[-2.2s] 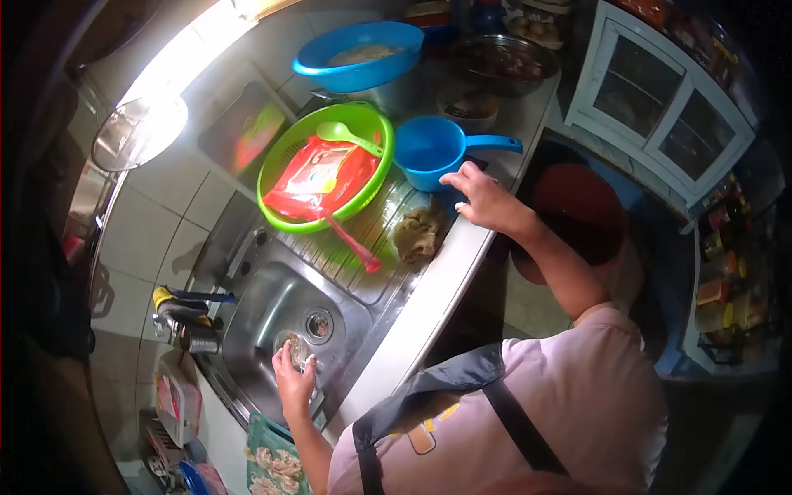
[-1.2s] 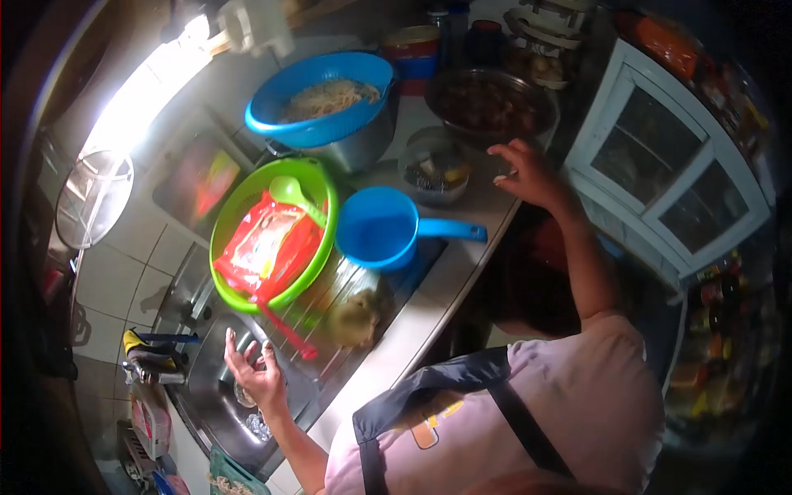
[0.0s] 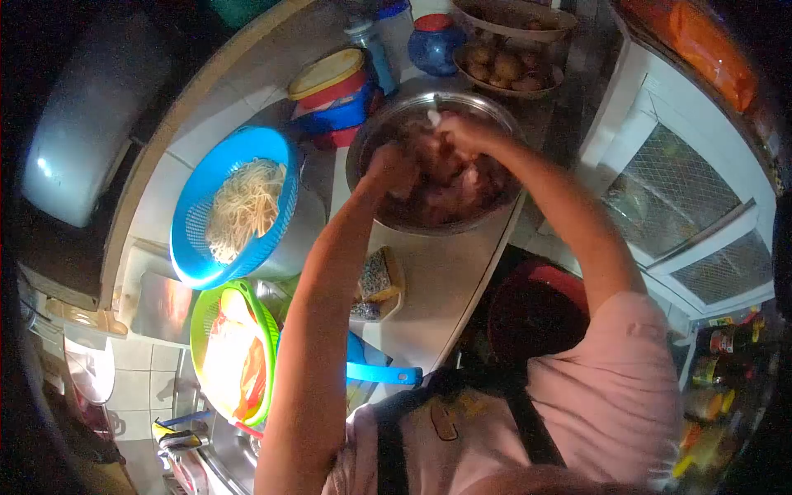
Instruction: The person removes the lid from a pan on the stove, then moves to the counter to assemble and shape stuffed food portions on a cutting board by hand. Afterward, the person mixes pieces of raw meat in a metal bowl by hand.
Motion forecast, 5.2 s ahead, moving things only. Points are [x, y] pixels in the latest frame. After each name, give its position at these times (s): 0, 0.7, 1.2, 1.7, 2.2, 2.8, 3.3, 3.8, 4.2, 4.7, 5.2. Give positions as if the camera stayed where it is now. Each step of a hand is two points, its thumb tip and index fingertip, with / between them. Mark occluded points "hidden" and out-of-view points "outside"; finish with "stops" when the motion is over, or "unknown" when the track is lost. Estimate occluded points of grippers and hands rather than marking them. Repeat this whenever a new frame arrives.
left hand: [418, 160]/[408, 141] [416, 137]/[415, 125] [440, 207]/[447, 167] [440, 154]/[429, 127] [428, 123]/[446, 135] [408, 139]/[400, 126] [418, 126]/[418, 117] [442, 211]/[446, 186] [438, 169]/[415, 147] [426, 170]/[426, 154] [432, 137]/[425, 117]
right hand: [444, 138]/[438, 131] [436, 137]/[439, 131] [474, 186]/[452, 169] [443, 153]/[437, 149] [443, 156]/[443, 138] [448, 124]/[436, 111] [422, 138]/[421, 132] [495, 172]/[490, 160] [459, 166]/[462, 165] [445, 136]/[439, 122] [443, 126]/[446, 122]

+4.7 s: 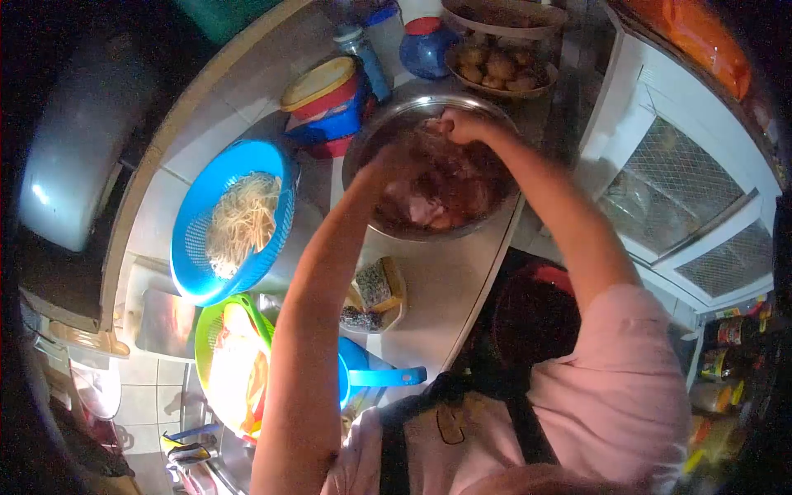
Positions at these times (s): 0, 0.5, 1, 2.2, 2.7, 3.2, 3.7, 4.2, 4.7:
left hand: [422, 177]/[422, 160] [427, 142]/[419, 122] [412, 146]/[409, 134] [413, 156]/[391, 139] [422, 158]/[418, 145] [420, 162]/[410, 144] [418, 139]/[396, 119] [397, 152]/[392, 151] [427, 152]/[415, 136]
right hand: [440, 141]/[434, 127] [438, 130]/[441, 126] [431, 132]/[423, 122] [432, 135]/[431, 110] [424, 133]/[430, 137] [439, 159]/[434, 141] [434, 119]/[430, 127] [432, 134]/[423, 133] [432, 152]/[429, 145]

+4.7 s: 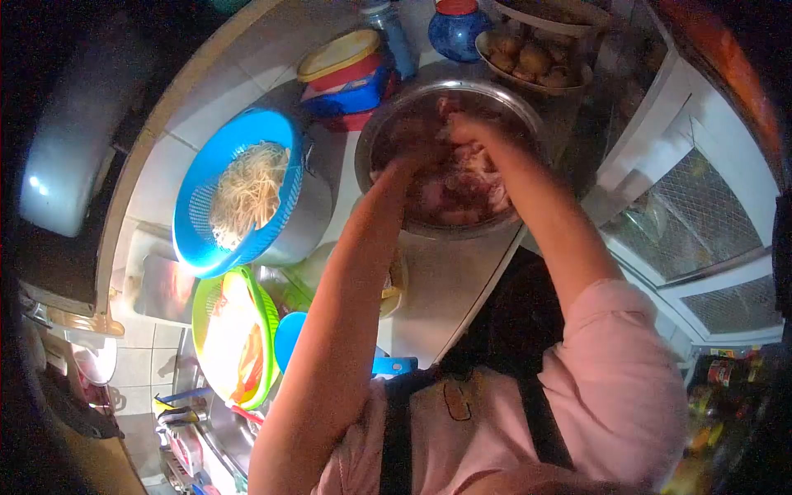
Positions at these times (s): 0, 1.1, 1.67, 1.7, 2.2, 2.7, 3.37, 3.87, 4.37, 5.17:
raw meat pieces: [453, 171] [452, 162] [455, 167] [456, 168] [455, 170] [454, 163] [458, 162] [448, 141] [457, 165] [449, 147]
left hand: [447, 137]/[437, 119] [413, 120]/[401, 116] [444, 150]/[437, 130] [444, 148]/[435, 129] [405, 107]/[426, 107] [422, 119]/[392, 103] [435, 142]/[436, 127] [470, 171]/[469, 157] [479, 144]/[476, 121] [446, 150]/[445, 129]
right hand: [453, 136]/[450, 128] [447, 115]/[443, 101] [436, 112]/[437, 107] [433, 110]/[433, 101] [433, 95]/[420, 116] [463, 115]/[471, 100] [451, 117]/[451, 98] [477, 155]/[477, 145] [452, 90]/[455, 99] [476, 151]/[470, 134]

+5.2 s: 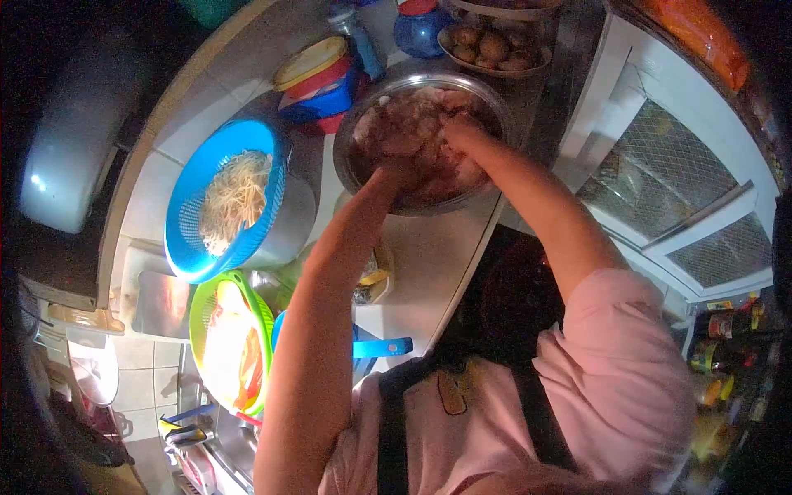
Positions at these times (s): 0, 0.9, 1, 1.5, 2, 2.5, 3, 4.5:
left hand: [418, 140]/[415, 120] [403, 122]/[409, 129] [412, 133]/[413, 127] [442, 135]/[429, 105] [408, 151]/[416, 130] [412, 136]/[401, 115] [385, 126]/[391, 118] [436, 139]/[418, 119]
right hand: [447, 140]/[440, 124] [423, 106]/[414, 101] [432, 131]/[426, 124] [411, 85]/[408, 97] [410, 100]/[419, 102] [455, 141]/[459, 140] [434, 121]/[429, 111] [442, 129]/[439, 128]

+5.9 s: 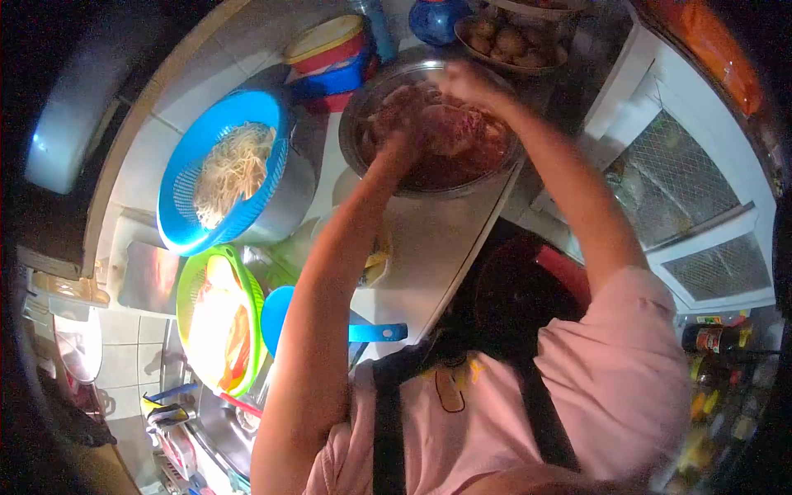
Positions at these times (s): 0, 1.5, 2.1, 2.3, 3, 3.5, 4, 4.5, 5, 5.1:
raw meat pieces: [427, 134] [473, 132] [473, 132] [473, 132] [473, 132] [473, 132] [473, 132] [434, 115] [434, 91] [436, 99]
large raw chicken leg: [448, 129] [420, 121] [444, 121] [443, 116] [433, 138] [426, 133] [439, 139] stops
left hand: [434, 130]/[429, 101] [405, 107]/[414, 109] [418, 114]/[418, 112] [423, 128]/[419, 124] [423, 139]/[425, 127] [418, 104]/[415, 92] [413, 107]/[414, 91] [404, 97]/[411, 97] [402, 81]/[406, 82] [397, 86]/[399, 83]
right hand: [430, 80]/[439, 95] [415, 96]/[414, 92] [438, 83]/[421, 93] [438, 84]/[425, 95] [426, 115]/[438, 107] [425, 105]/[426, 105] [428, 119]/[424, 125] [438, 103]/[441, 105] [420, 92]/[435, 83] [422, 84]/[433, 81]

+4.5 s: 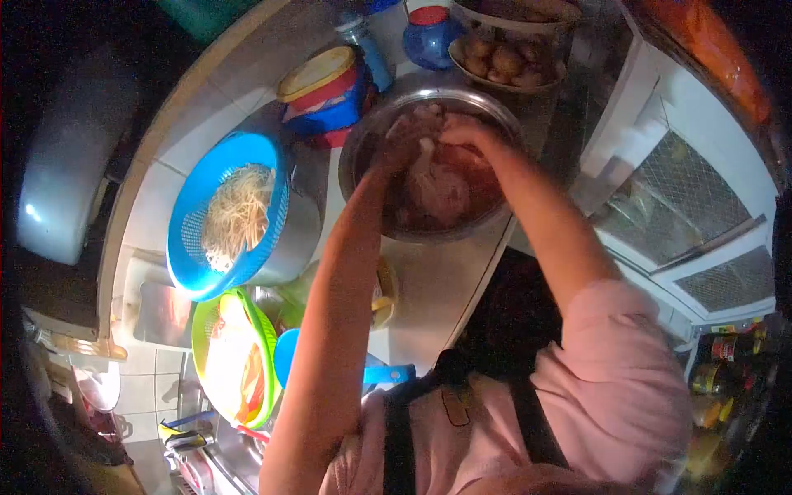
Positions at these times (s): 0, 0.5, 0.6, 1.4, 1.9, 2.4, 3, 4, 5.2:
raw meat pieces: [431, 155] [418, 151] [423, 156] [428, 172] [420, 161] [437, 171] [430, 166] [428, 156] [434, 163]
large raw chicken leg: [437, 186] [437, 186] [437, 186] [437, 186] [452, 181] [434, 190] hidden hidden hidden
left hand: [403, 128]/[411, 127] [398, 116]/[402, 115] [393, 120]/[396, 116] [415, 150]/[409, 134] [453, 209]/[449, 197] [408, 142]/[403, 129] [430, 172]/[427, 158] [421, 147]/[408, 118] [401, 116]/[402, 113]
right hand: [439, 131]/[442, 131] [417, 125]/[433, 114] [418, 117]/[431, 112] [452, 154]/[459, 148] [439, 142]/[413, 120] [459, 140]/[455, 133] [455, 177]/[436, 153] [451, 157]/[444, 142] [403, 124]/[405, 120]

